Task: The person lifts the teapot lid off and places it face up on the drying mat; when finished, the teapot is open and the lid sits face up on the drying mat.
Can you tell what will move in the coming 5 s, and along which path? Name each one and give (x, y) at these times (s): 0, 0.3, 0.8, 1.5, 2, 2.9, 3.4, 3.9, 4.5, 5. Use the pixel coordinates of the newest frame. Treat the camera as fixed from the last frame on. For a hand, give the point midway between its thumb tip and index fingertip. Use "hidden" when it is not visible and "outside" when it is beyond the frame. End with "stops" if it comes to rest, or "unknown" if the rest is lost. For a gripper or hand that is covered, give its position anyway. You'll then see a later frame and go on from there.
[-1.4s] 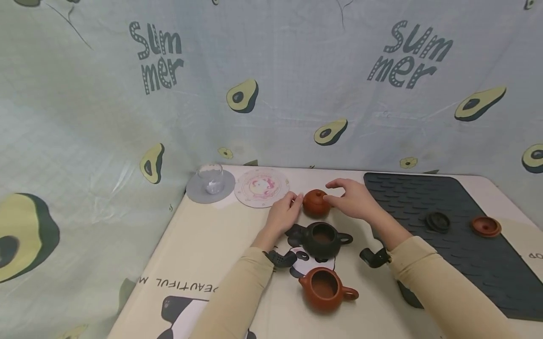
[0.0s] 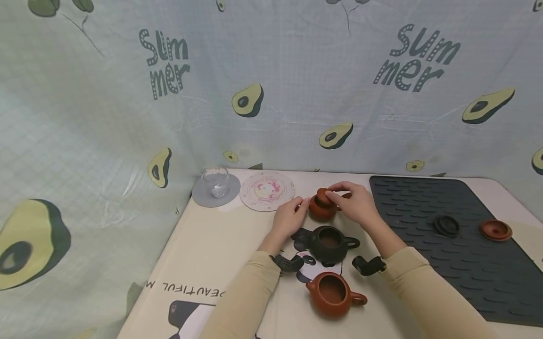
small reddish-brown clay teapot lid: (325, 197) (332, 199) (342, 203) (349, 200) (356, 195) (360, 190) (365, 189) (390, 186) (416, 193) (411, 212)
right hand: (324, 192) (331, 194) (343, 198) (349, 198) (356, 189) (364, 186) (367, 185) (391, 182) (403, 190) (402, 211)

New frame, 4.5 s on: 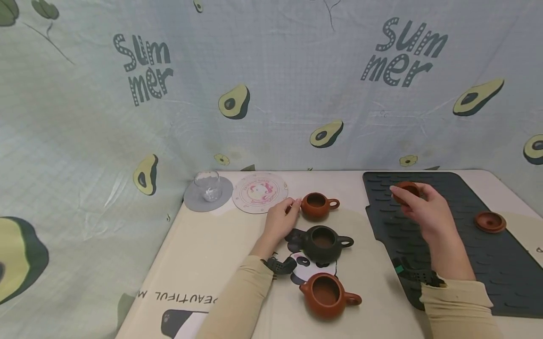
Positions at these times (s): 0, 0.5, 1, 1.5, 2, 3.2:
small reddish-brown clay teapot lid: (406, 191) (404, 209) (401, 215) (398, 215) hidden (392, 218)
right hand: (394, 187) (394, 209) (396, 214) (391, 210) (362, 192) (329, 208)

